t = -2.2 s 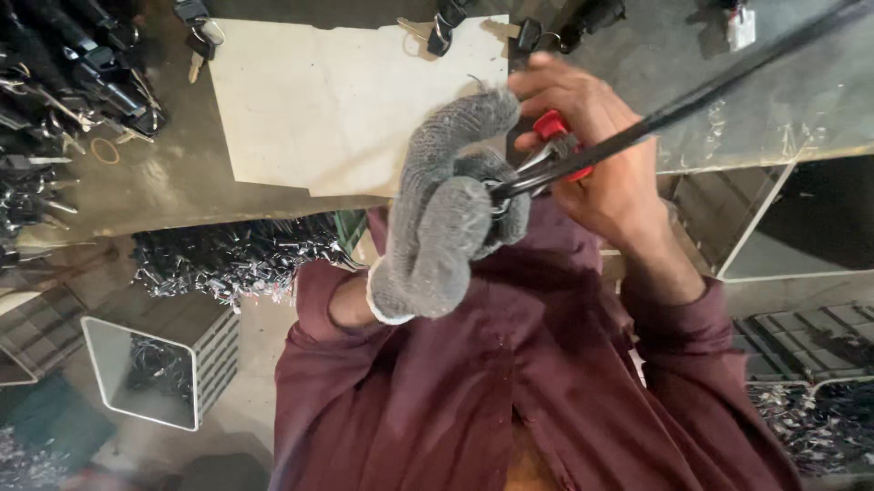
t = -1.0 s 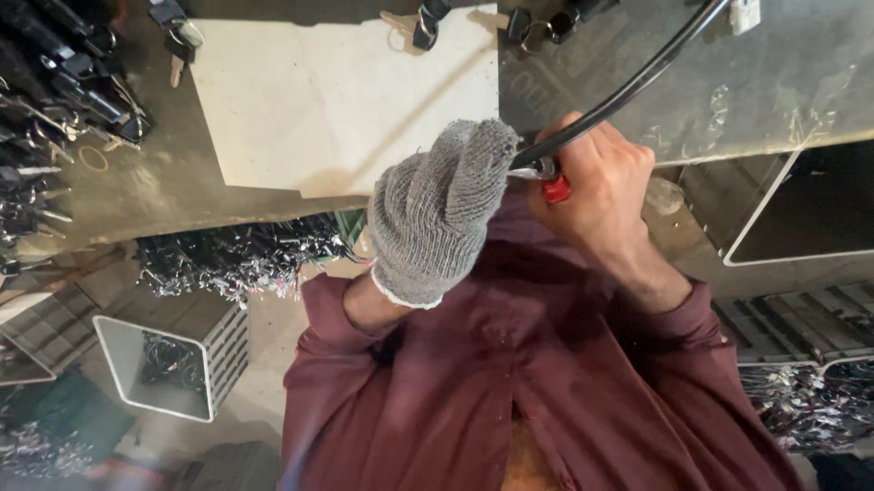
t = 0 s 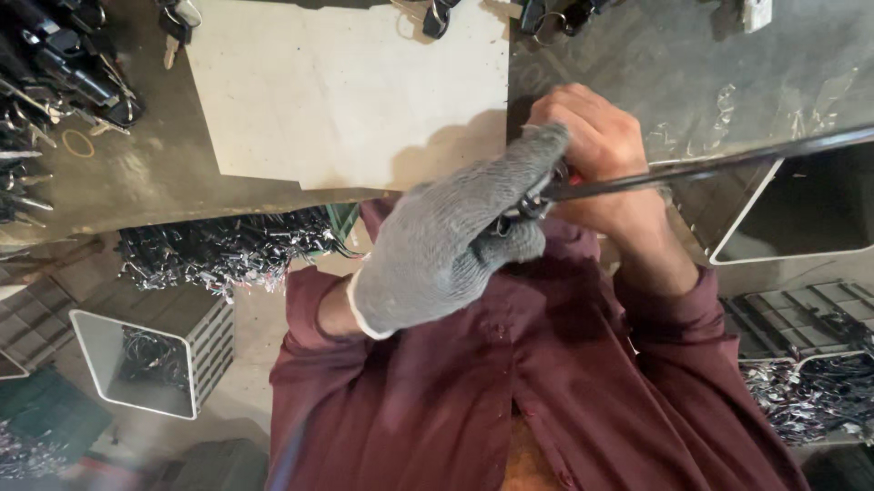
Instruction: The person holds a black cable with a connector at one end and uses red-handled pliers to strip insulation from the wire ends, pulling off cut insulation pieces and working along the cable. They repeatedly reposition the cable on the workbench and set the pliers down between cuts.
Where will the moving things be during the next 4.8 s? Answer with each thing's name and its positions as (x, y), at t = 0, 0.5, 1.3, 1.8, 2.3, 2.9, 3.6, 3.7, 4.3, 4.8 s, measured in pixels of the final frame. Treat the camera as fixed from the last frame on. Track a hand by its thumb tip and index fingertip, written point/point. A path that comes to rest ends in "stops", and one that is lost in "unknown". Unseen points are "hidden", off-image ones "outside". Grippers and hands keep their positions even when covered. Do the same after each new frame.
red-handled pliers: (568, 175) (566, 163) (581, 162) (577, 102) stops
black key switch with cable: (546, 199) (561, 207) (561, 188) outside outside outside outside outside outside hidden
black key switch with cable: hidden hidden hidden hidden (563, 144) (456, 216) (642, 295) (628, 262) (494, 136) (503, 145)
left hand: (533, 234)/(539, 148) (544, 261)/(558, 161) (499, 224)/(538, 159) (406, 91)/(327, 9) (546, 181)/(562, 137) (378, 155)/(413, 138) (609, 309)/(625, 288) (574, 294)/(576, 265) (514, 156)/(492, 109) (535, 175)/(507, 132)
right hand: (509, 168)/(545, 143) (485, 165)/(550, 134) (529, 129)/(554, 104) outside outside (468, 240)/(471, 202) outside outside (538, 154)/(555, 95) (541, 157)/(543, 117)

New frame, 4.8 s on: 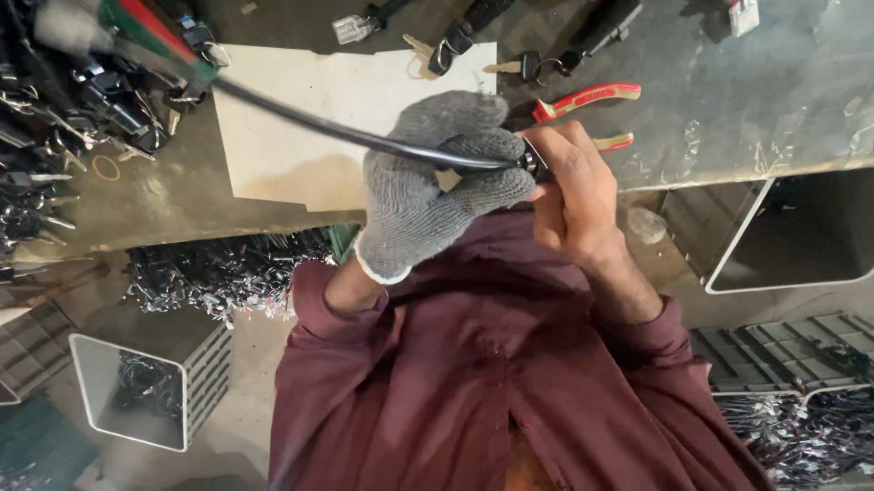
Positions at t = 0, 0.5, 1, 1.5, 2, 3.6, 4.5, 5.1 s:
red-handled pliers: (560, 117) (560, 117) (560, 117) (560, 117) (541, 128) (544, 180) (538, 134) (566, 128)
black key switch with cable: (498, 162) (495, 160) (503, 161) (498, 163) (464, 132) (514, 160) (358, 124) (240, 73)
left hand: (527, 188)/(501, 149) (513, 177)/(496, 141) (515, 201)/(528, 149) (509, 192)/(513, 170) (462, 159)/(468, 130) (474, 187)/(474, 141) (396, 140)/(360, 65) (453, 99)/(439, 28)
right hand: (534, 174)/(533, 138) (515, 181)/(513, 137) (518, 184)/(490, 157) (501, 207)/(474, 165) (515, 171)/(562, 97) (535, 185)/(552, 159) (503, 158)/(553, 106) unknown

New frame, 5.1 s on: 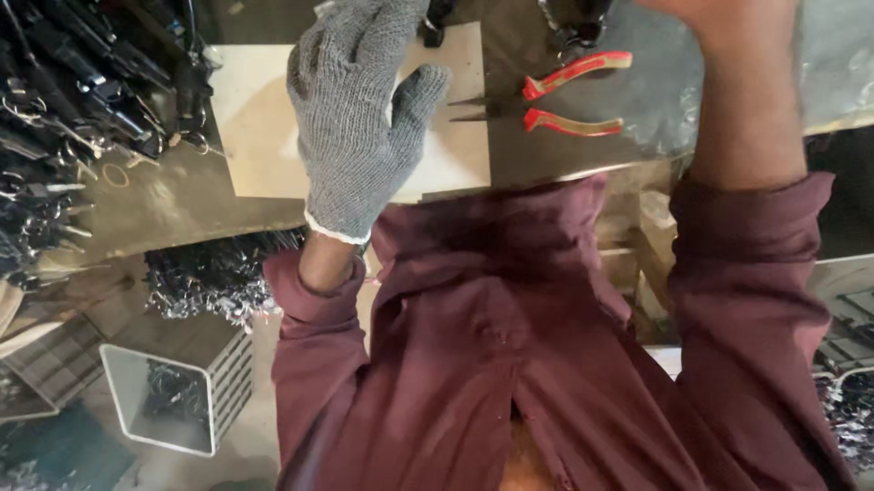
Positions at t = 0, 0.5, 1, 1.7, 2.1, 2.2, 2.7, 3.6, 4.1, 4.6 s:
black key switch with cable: hidden hidden hidden (426, 281) (465, 179) (403, 149) (604, 225) (502, 150) (510, 134) (502, 153)
left hand: (433, 78)/(410, 3) (425, 72)/(406, 5) (427, 33)/outside (452, 210)/(491, 160) (462, 190)/(466, 139) (459, 189)/(470, 139) (568, 255)/(568, 235) (530, 164)/(511, 122) (522, 163)/(498, 110) (521, 190)/(529, 129)

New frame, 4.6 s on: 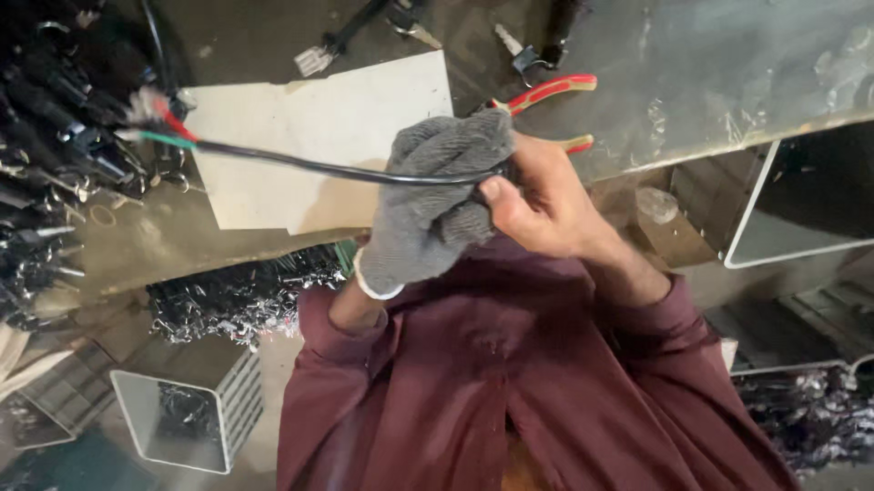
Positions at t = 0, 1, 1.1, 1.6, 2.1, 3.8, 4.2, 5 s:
red-handled pliers: (524, 115) (509, 128) (526, 106) (521, 164) (524, 164) (508, 113) (518, 99) (518, 99)
black key switch with cable: (478, 176) (467, 142) (468, 146) (489, 186) (473, 176) (187, 144) (161, 101) (161, 101)
left hand: (498, 213)/(499, 154) (461, 167)/(470, 128) (462, 168)/(476, 135) (462, 193)/(460, 138) (493, 199)/(458, 126) (221, 162)/(132, 90) (385, 92)/(317, 15) (443, 206)/(464, 186)
right hand: (497, 193)/(479, 174) (489, 157)/(525, 93) (508, 141)/(548, 82) (486, 158)/(523, 131) (512, 166)/(527, 131) (471, 149)/(500, 70) outside (458, 329)/(441, 294)

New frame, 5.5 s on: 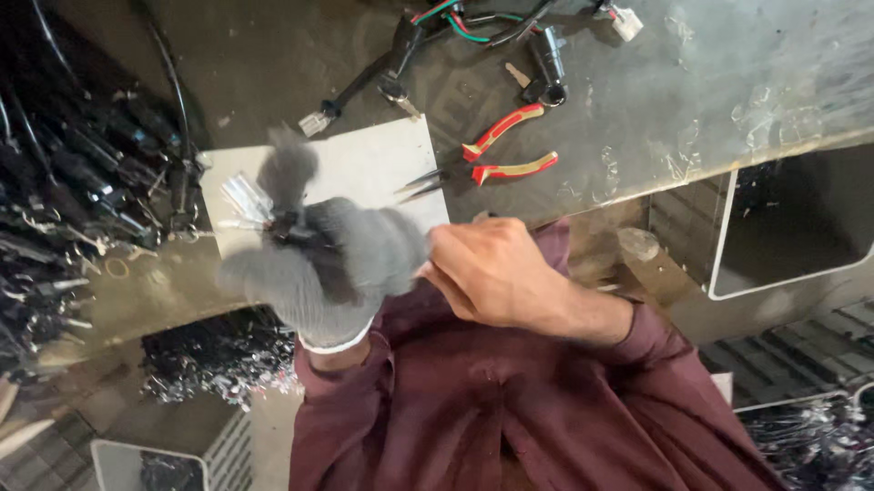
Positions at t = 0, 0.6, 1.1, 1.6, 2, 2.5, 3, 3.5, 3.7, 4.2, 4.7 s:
red-handled pliers: (485, 161) (485, 161) (485, 161) (485, 161) (485, 161) (485, 161) (485, 161) (485, 161) (485, 161) (480, 161) (485, 198)
black key switch with cable: (410, 259) (563, 291) (443, 179) (450, 203) (456, 226) (461, 201) (466, 201) (466, 263) (463, 197) (388, 167) (456, 226)
left hand: (306, 263)/(364, 254) (541, 322)/(557, 310) (427, 208)/(464, 191) (442, 222)/(428, 191) (484, 229)/(464, 208) (466, 213)/(428, 165) (474, 222)/(455, 186) (474, 282)/(476, 242) (474, 229)/(474, 214) (385, 192)/(397, 165) (426, 245)/(455, 207)
right hand: (432, 272)/(450, 260) (817, 175)/(655, 284) (482, 197)/(457, 124) (490, 218)/(474, 165) (487, 222)/(486, 186) (481, 212)/(481, 182) (479, 214)/(461, 206) (487, 272)/(435, 237) (479, 228)/(450, 193) (464, 191)/(488, 130) (477, 195)/(491, 185)

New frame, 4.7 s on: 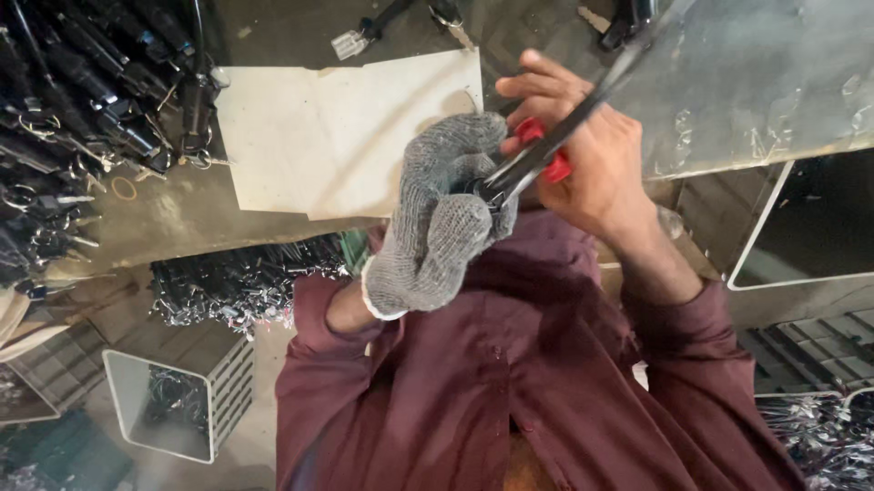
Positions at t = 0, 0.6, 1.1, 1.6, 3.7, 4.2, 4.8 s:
red-handled pliers: (541, 150) (535, 174) (543, 187) (540, 186) (556, 118) stops
black key switch with cable: (503, 180) (497, 177) (504, 186) (508, 171) (211, 88) stops
black key switch with cable: hidden hidden hidden hidden hidden (544, 116) (443, 200)
left hand: (468, 198)/(502, 158) (519, 218)/(486, 133) (523, 218)/(491, 140) (508, 201)/(488, 150) (481, 58)/outside (505, 198)/(513, 135) (405, 159)/(405, 104)
right hand: (530, 146)/(547, 137) (523, 166)/(524, 137) (522, 180)/(534, 152) (536, 188)/(550, 168) unknown

